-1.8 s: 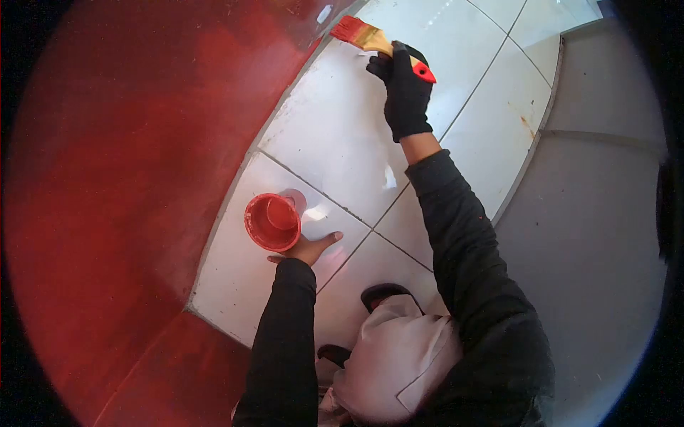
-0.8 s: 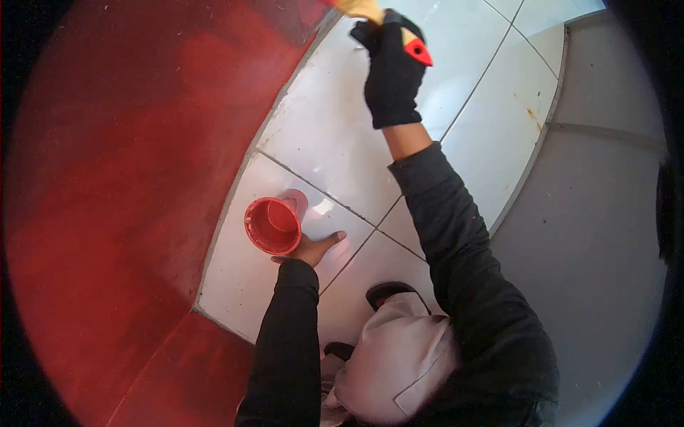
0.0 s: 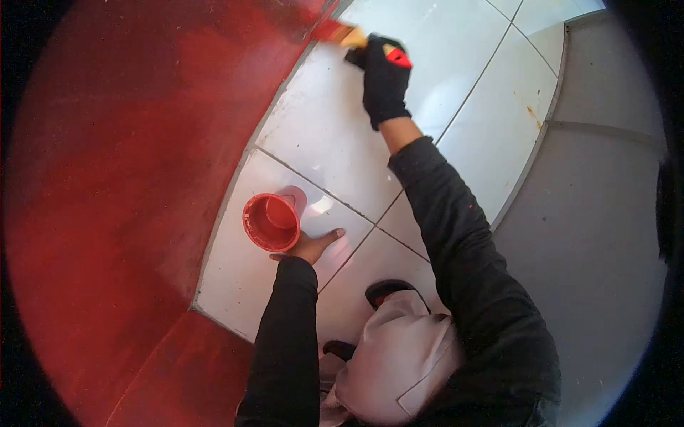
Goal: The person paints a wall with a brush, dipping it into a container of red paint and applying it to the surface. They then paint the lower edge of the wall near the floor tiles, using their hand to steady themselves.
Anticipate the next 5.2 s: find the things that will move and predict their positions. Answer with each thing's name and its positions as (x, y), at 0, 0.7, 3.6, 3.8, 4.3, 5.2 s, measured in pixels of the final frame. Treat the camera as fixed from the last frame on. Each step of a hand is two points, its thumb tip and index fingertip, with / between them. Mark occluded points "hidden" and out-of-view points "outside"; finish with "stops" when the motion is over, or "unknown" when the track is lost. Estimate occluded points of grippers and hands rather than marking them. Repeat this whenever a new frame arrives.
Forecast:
paintbrush with red-tipped wooden handle: (358, 41) (382, 7) outside (361, 31) (359, 28) outside
right hand: (374, 36)/(370, 40) (388, 10)/(379, 15) (362, 1)/outside (381, 27)/(377, 28) (374, 25)/(370, 25) outside

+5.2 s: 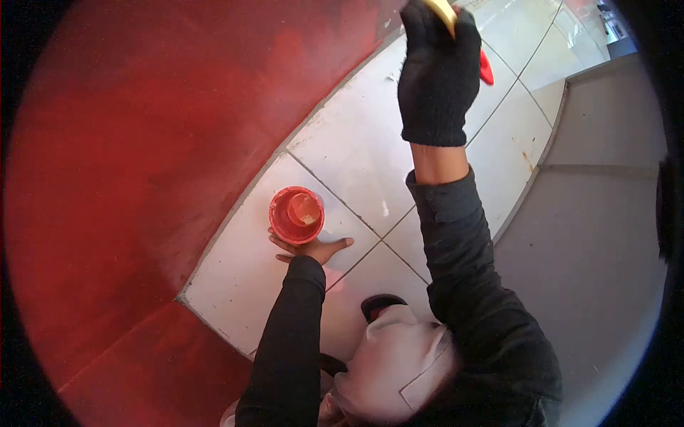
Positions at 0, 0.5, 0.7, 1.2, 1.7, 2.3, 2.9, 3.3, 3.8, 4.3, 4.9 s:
paintbrush with red-tipped wooden handle: (440, 11) (302, 221) (274, 226) (280, 219) (331, 183) (375, 116) (388, 66) outside outside outside (349, 55)
left hand: (352, 241)/(293, 225) (348, 244)/(278, 222) (347, 244)/(277, 222) unknown
right hand: (409, 20)/(435, 12) (301, 205)/(313, 205) (270, 221)/(283, 215) (275, 216)/(286, 208) (343, 159)/(344, 166) (375, 134)/(386, 118) (416, 75)/(407, 66) (401, 3)/outside outside (398, 3)/(396, 6) (363, 63)/(363, 54)

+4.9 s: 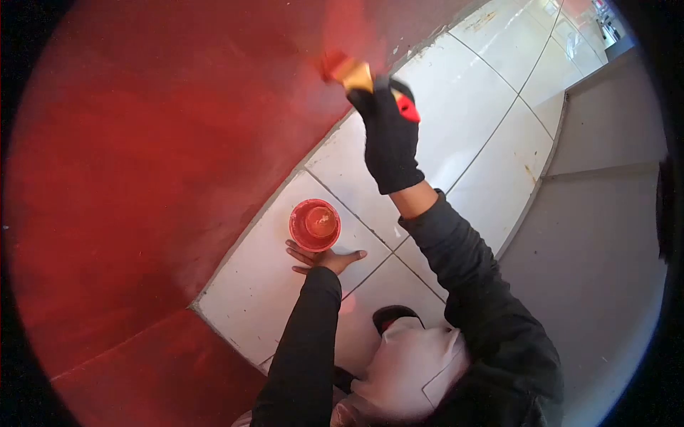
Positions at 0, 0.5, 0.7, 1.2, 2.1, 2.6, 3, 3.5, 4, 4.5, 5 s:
paintbrush with red-tipped wooden handle: (363, 81) (360, 107) outside (334, 78) (336, 128) (325, 227) (298, 231) (305, 220) (358, 202) (328, 111) (319, 146)
right hand: (376, 88)/(375, 80) (383, 111)/(376, 106) (412, 16)/(393, 9) (364, 87)/(354, 79) (354, 141)/(350, 132) (329, 213)/(332, 212) (299, 229)/(305, 221) (305, 212)/(312, 207) (376, 185)/(370, 191) (362, 122)/(352, 102) (351, 158)/(343, 144)

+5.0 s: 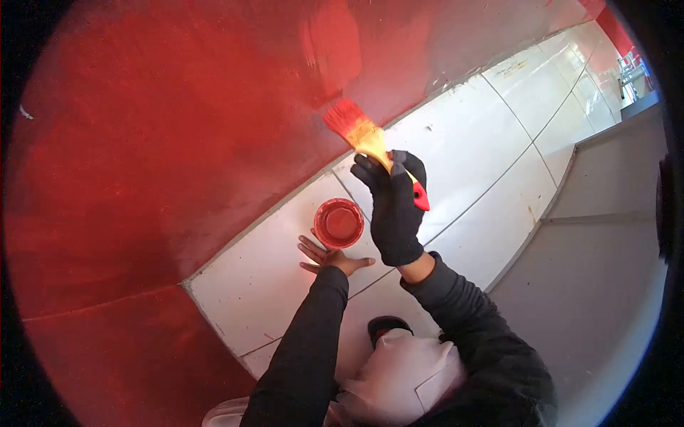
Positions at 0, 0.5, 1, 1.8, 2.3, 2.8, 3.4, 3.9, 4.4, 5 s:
paintbrush with red-tipped wooden handle: (375, 148) (385, 115) (428, 47) (354, 148) (337, 138) (324, 154) (352, 173) (361, 27) outside outside
left hand: (371, 263)/(318, 230) (374, 263)/(322, 232) (373, 263)/(321, 231) (372, 265)/(310, 232) (349, 273)/(310, 240) (345, 282)/(312, 253) (343, 294)/(311, 264) stops
right hand: (403, 164)/(395, 152) (400, 136)/(397, 127) (446, 89)/(450, 61) (364, 161)/(368, 151) (356, 154)/(362, 138) (336, 165)/(340, 153) (360, 177)/(362, 171) (394, 73)/(402, 50) (526, 14)/outside outside

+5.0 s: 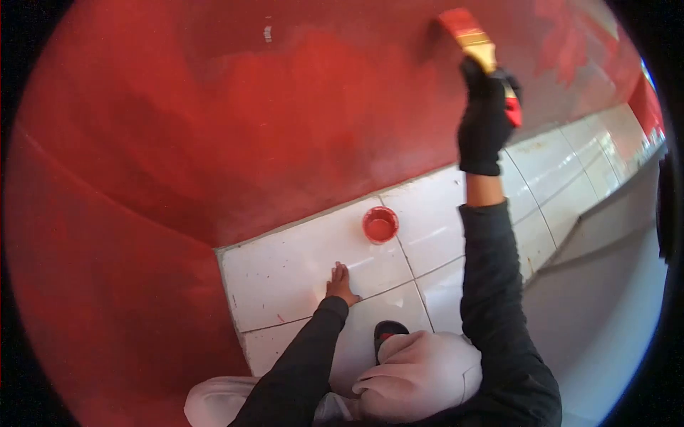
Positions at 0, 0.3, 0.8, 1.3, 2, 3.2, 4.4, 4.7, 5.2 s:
paintbrush with red-tipped wooden handle: (484, 59) (441, 160) (415, 177) (376, 215) (387, 216) (483, 159) (484, 137) (523, 60) (527, 47)
left hand: (360, 300)/(343, 265) (363, 302)/(343, 264) (357, 279)/(343, 264) (367, 300)/(342, 264) (362, 297)/(342, 264) (367, 300)/(341, 264) stops
right hand: (491, 75)/(482, 75) (446, 163)/(447, 161) (424, 166)/(421, 172) (379, 209)/(382, 207) (388, 209)/(392, 211) (490, 162)/(485, 161) (488, 128)/(488, 128) (517, 69)/(515, 67) (506, 47)/(512, 50)

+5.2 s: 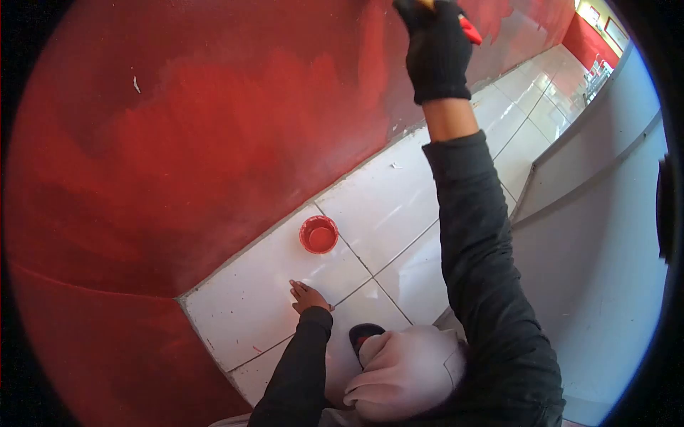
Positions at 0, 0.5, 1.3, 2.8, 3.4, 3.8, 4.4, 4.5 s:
paintbrush with red-tipped wooden handle: (430, 4) (395, 89) (409, 28) (387, 142) (310, 225) (313, 229) (337, 214) (343, 216)
left hand: (333, 309)/(296, 282) (333, 311)/(296, 282) (332, 309)/(296, 282) (334, 309)/(297, 282) (313, 295)/(298, 282) unknown
right hand: (403, 11)/(411, 12) (392, 96)/(397, 94) (410, 47)/(406, 49) (394, 137)/(389, 138) (311, 218)/(316, 215) (311, 226)/(315, 223) (342, 202)/(342, 204) (351, 202)/(349, 205)

